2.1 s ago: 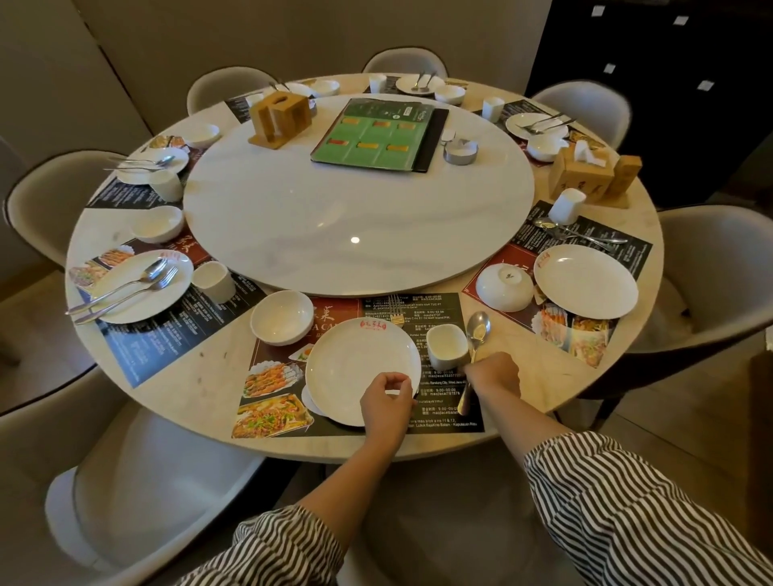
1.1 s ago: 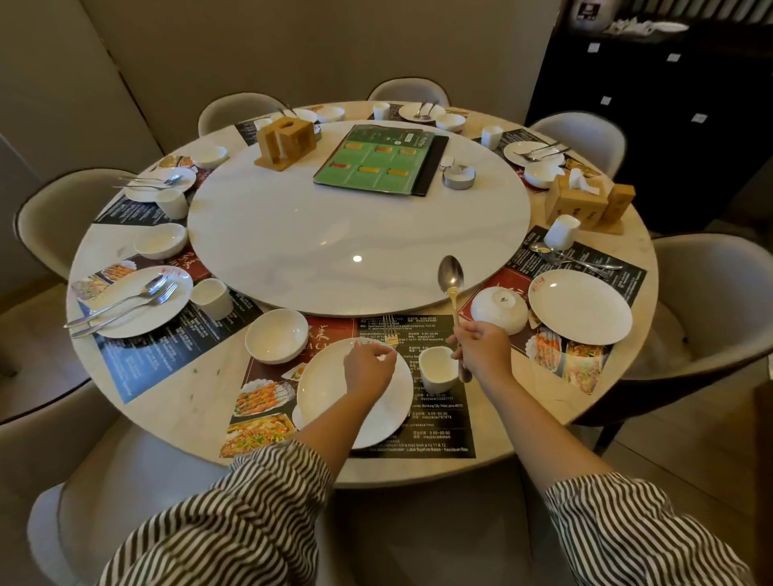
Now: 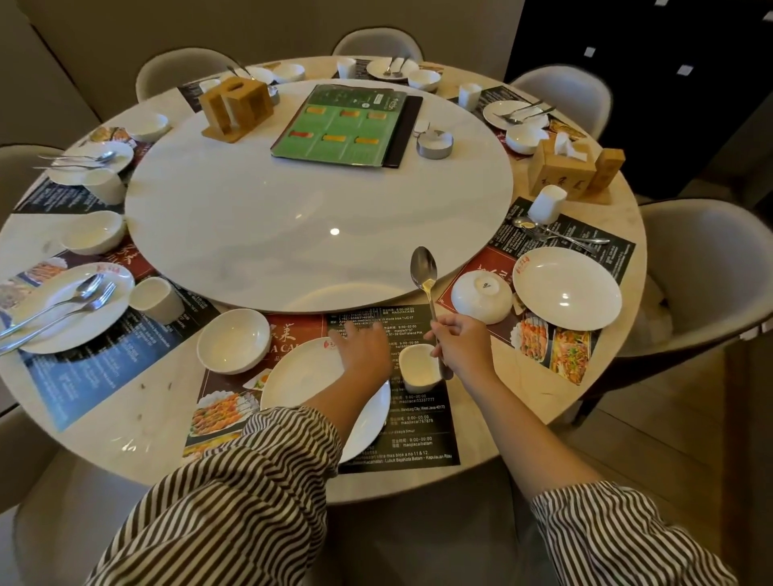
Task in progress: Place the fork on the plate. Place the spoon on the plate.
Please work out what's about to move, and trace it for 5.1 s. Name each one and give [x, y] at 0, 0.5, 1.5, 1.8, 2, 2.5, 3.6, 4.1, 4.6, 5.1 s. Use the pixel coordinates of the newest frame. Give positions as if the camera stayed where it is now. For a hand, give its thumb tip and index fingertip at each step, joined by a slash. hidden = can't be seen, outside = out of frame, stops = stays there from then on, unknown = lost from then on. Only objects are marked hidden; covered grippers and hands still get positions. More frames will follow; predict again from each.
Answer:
metal spoon: [432, 311] [439, 313] [362, 348] [335, 401] [318, 409] [315, 414] stops
metal fork: hidden [376, 330] [299, 366] [285, 414] [272, 425] [269, 433] [306, 427] [342, 408] [344, 413] [345, 415]
left hand: [377, 356]/[376, 334] [403, 331]/[384, 322] [296, 350]/[293, 349] [284, 410]/[281, 401] [269, 416]/[266, 411] [264, 422]/[262, 416] [304, 417]/[299, 416] [343, 408]/[337, 402] stops
right hand: [436, 319]/[431, 326] [444, 321]/[435, 331] [357, 363]/[353, 366] [327, 420]/[327, 422] [308, 429]/[308, 433] [306, 430]/[304, 437] [339, 406]/[342, 421] [387, 421]/[382, 432] [381, 414]/[378, 422] [383, 417]/[379, 424]

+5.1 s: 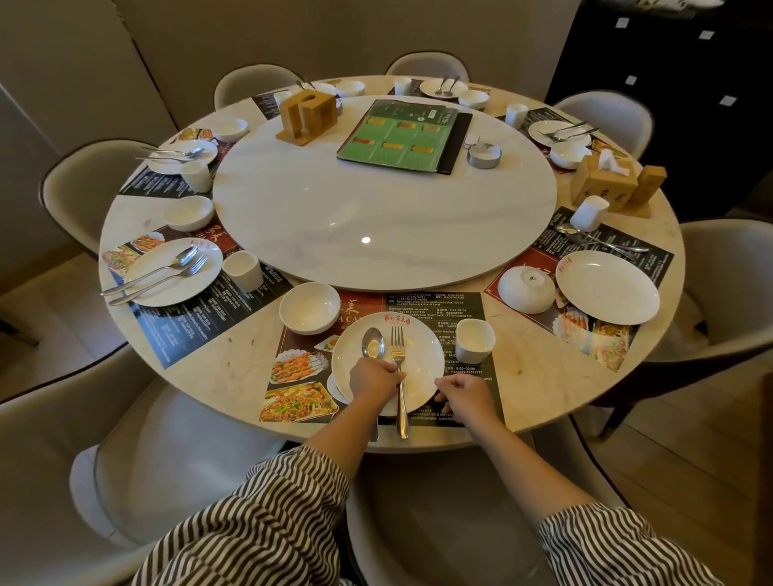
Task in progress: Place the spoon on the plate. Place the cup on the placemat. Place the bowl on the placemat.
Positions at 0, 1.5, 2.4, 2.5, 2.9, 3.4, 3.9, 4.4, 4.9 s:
small white cup: [473, 341] [473, 341] [473, 341] [473, 341] [468, 327] [460, 301] stops
left hand: [404, 372]/[398, 369] [344, 389]/[333, 378] [340, 368]/[335, 373] [339, 367]/[335, 373] [317, 379]/[305, 361] [320, 382]/[305, 365] [321, 383]/[306, 364] [321, 383]/[306, 362] [340, 413]/[330, 382]
right hand: [440, 378]/[436, 385] [441, 381]/[443, 388] [455, 359]/[484, 365] [459, 356]/[502, 353] [446, 334]/[481, 323] [438, 308]/[473, 298] [435, 305]/[474, 294] [462, 344]/[486, 331] [449, 391]/[461, 364]

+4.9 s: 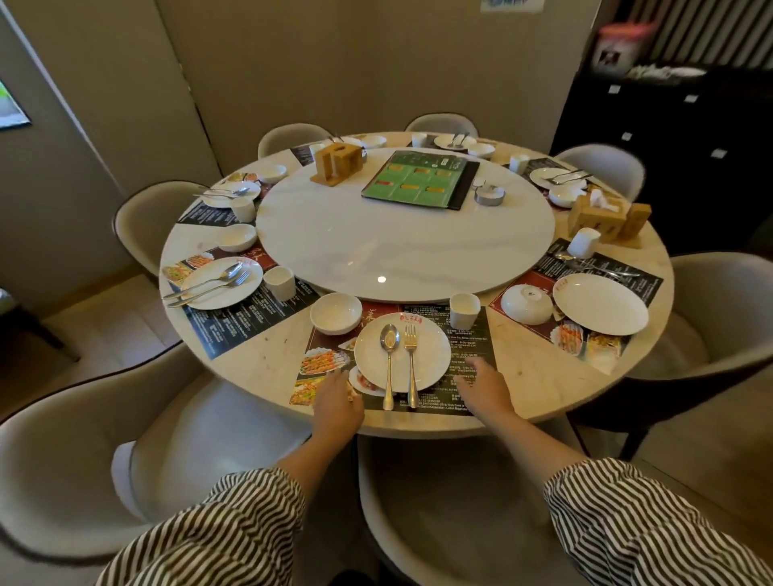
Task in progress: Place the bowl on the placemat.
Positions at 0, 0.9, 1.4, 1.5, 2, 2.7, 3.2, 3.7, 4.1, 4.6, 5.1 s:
left hand: [361, 394]/[353, 369] [447, 427]/[440, 390] [596, 435]/[576, 404] [625, 436]/[602, 406] [658, 397]/[633, 374] [604, 319]/[585, 315] [578, 302]/[541, 296] [560, 303]/[516, 288] [556, 313]/[516, 280] [560, 307]/[519, 273] [570, 294]/[524, 270]
right hand: [455, 377]/[466, 357] [500, 436]/[510, 411] [653, 444]/[652, 419] [682, 445]/[676, 419] [696, 401]/[684, 380] [622, 314]/[609, 304] [589, 285]/[574, 279] [558, 283]/[546, 280] [552, 282]/[542, 279] [547, 281]/[537, 281] [540, 283]/[535, 289]

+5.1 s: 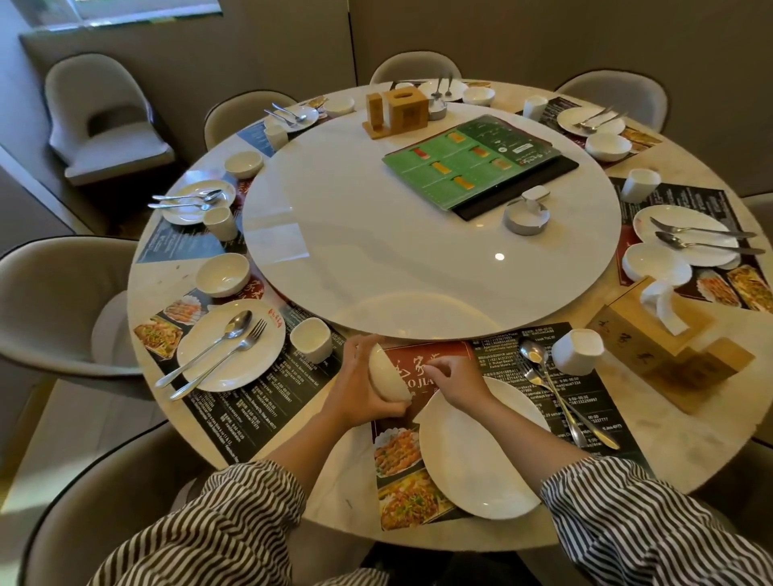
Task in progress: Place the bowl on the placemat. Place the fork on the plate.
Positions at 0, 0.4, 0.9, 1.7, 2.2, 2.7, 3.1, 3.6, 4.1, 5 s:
white plate with red lettering: [486, 446] [486, 446] [486, 446] [486, 446] [487, 447] [491, 436] [494, 424] stops
metal spoon: [564, 396] [564, 396] [564, 396] [564, 396] [564, 396] [564, 396] [564, 396] [564, 396] [561, 390] [578, 370]
left hand: [410, 406]/[382, 339] [410, 411]/[371, 353] [407, 407]/[375, 355] [414, 408]/[355, 365] [426, 441]/[415, 435] [436, 445]/[430, 435] [440, 433]/[431, 422] [470, 432]/[456, 420] [496, 432]/[484, 419] [575, 426]/[568, 417]
right hand: [423, 366]/[423, 369] [417, 375]/[419, 371] [428, 366]/[425, 369] [451, 359]/[454, 355] [545, 419]/[545, 416] [549, 430]/[546, 431] [550, 416]/[549, 419] [560, 403]/[571, 398] [569, 403]/[574, 421] [585, 384]/[586, 398]

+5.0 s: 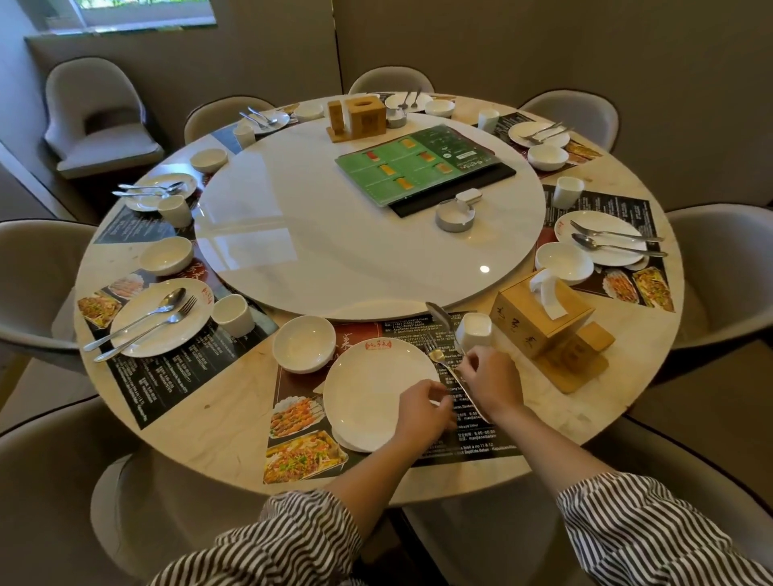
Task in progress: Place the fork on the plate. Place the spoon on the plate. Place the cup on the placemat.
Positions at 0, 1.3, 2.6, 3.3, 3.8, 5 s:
metal spoon: [460, 347] [465, 348] [388, 413] stops
metal fork: [458, 382] [426, 359] [363, 415] [364, 419] stops
left hand: [448, 395]/[446, 389] [429, 355]/[438, 377] [366, 413]/[364, 422] [371, 418]/[367, 431] [370, 420]/[367, 430] [386, 394]/[378, 391]
right hand: [464, 358]/[463, 371] [466, 355]/[463, 350] [391, 418]/[390, 424] [393, 420]/[392, 423] [395, 419]/[393, 422] [425, 392]/[427, 391]

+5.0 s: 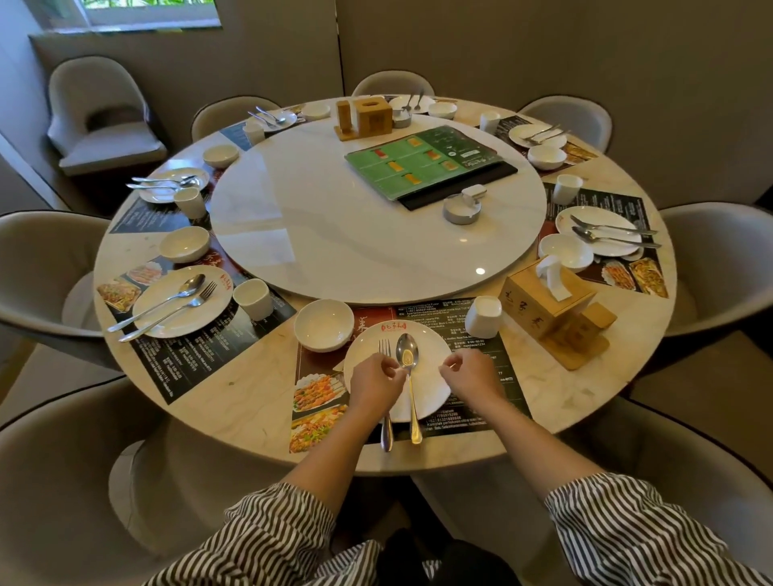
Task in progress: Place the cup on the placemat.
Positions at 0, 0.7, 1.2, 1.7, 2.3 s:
small white cup: [484, 315] [474, 303] [466, 316] [460, 302] [456, 306]
left hand: [406, 367]/[397, 365] [429, 328]/[421, 319] [419, 315]/[412, 306] [415, 318]/[407, 310] [415, 320]/[407, 309]
right hand: [441, 367]/[442, 367] [471, 320]/[462, 299] [469, 314]/[470, 309] [447, 312]/[464, 284] [434, 309]/[469, 301]

